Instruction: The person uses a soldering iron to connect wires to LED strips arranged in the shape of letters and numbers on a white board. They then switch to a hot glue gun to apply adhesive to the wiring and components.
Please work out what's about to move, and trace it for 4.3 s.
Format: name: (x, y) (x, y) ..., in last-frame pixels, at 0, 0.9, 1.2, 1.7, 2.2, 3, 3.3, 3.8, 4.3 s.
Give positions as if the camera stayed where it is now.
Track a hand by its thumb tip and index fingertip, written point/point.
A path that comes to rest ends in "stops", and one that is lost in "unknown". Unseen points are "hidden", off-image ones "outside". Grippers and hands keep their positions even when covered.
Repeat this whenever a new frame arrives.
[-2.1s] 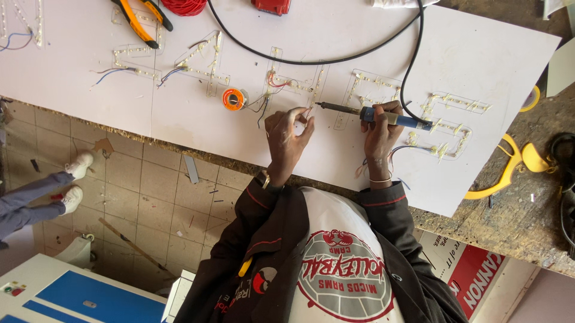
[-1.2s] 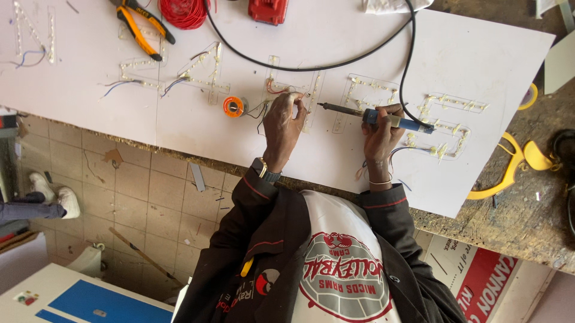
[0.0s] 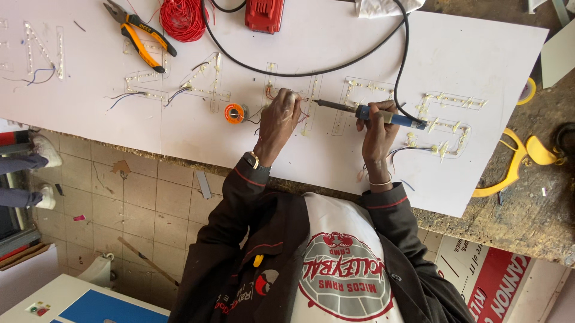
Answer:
blue soldering iron: (369, 113) (359, 113) stops
right hand: (372, 106)/(371, 106) (361, 106)/(360, 106) (360, 106)/(359, 106) (363, 105)/(360, 105) (363, 105)/(361, 105) (360, 105)/(357, 106) (359, 105)/(356, 105) (363, 105)/(360, 104) (366, 106)/(362, 103)

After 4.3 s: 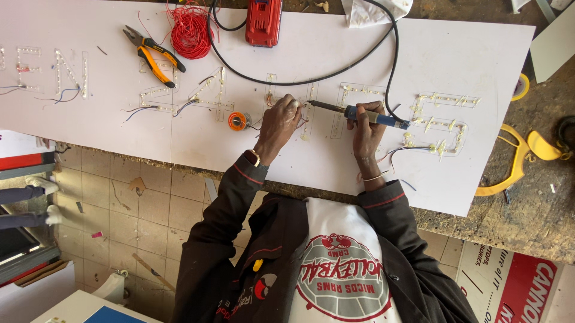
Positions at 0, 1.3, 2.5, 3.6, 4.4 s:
left hand: (299, 107)/(299, 108) (299, 108)/(300, 108) (289, 113)/(291, 108) (302, 130)/(299, 131) (296, 119)/(296, 118)

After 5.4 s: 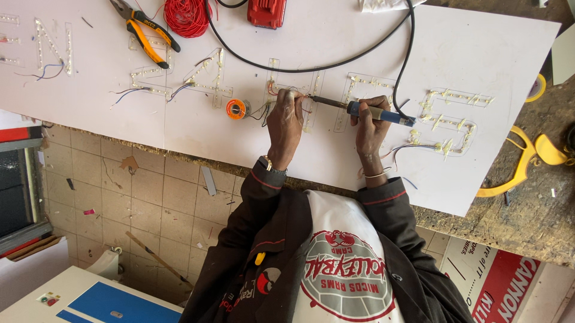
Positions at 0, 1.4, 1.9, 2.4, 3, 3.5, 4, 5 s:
blue soldering iron: (360, 109) (360, 112) (357, 115) (352, 120) (358, 115) stops
left hand: (301, 98)/(301, 97) (302, 98)/(301, 97) (301, 98)/(300, 97) (302, 98)/(300, 98) (302, 98)/(301, 98) (302, 97)/(300, 97) (301, 97)/(301, 98) (309, 105)/(312, 105)
right hand: (364, 102)/(362, 101) (361, 106)/(360, 105) (356, 108)/(356, 108) (352, 114)/(352, 114) (360, 111)/(359, 109) stops

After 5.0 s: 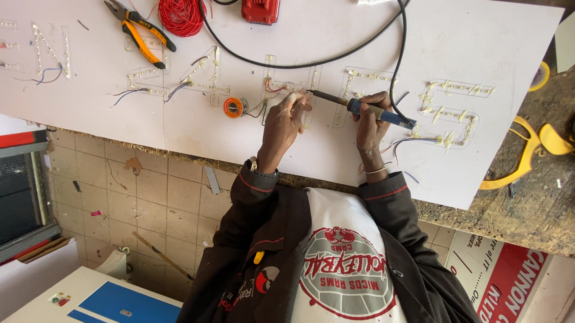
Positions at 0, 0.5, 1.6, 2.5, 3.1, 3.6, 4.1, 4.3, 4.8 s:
blue soldering iron: (360, 107) (363, 106) (365, 106) (365, 105) (365, 106) (392, 93) (395, 88) (380, 82) (367, 82)
left hand: (307, 101)/(310, 100) (296, 85)/(303, 83) (311, 126)/(322, 127) (304, 99)/(297, 96) (297, 109)/(302, 105) (296, 108)/(299, 104) (299, 110)/(298, 109) stops
right hand: (363, 103)/(361, 101) (365, 102)/(364, 99) (367, 103)/(366, 99) (366, 100)/(365, 97) (366, 100)/(365, 99) (406, 79)/(395, 86) (406, 76)/(399, 82) (379, 69)/(379, 75) (371, 66)/(364, 74)

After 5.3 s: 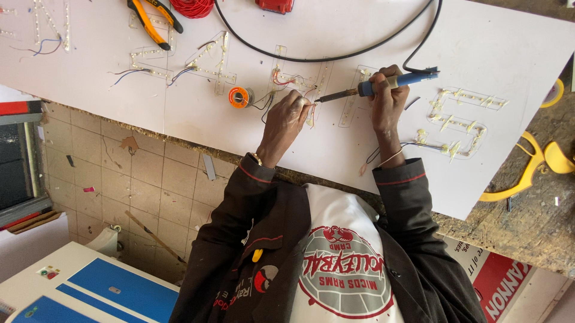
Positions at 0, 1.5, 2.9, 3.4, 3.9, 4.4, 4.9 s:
right hand: (379, 73)/(371, 81) (376, 72)/(368, 79) (374, 72)/(367, 79) (384, 70)/(375, 78) (387, 71)/(378, 78) (389, 73)/(384, 80) (389, 74)/(384, 81)

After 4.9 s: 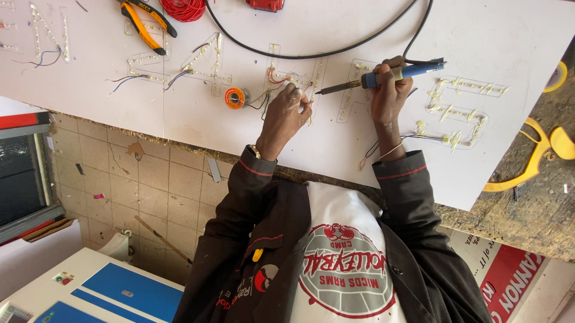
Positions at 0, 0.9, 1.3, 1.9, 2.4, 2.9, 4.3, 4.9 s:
left hand: (308, 105)/(302, 103) (309, 109)/(303, 105) (307, 86)/(302, 79) (304, 86)/(304, 84) (303, 86)/(304, 86) stops
right hand: (384, 66)/(380, 73) (399, 64)/(395, 72) (397, 63)/(391, 71) (383, 62)/(376, 72) (375, 63)/(372, 72) stops

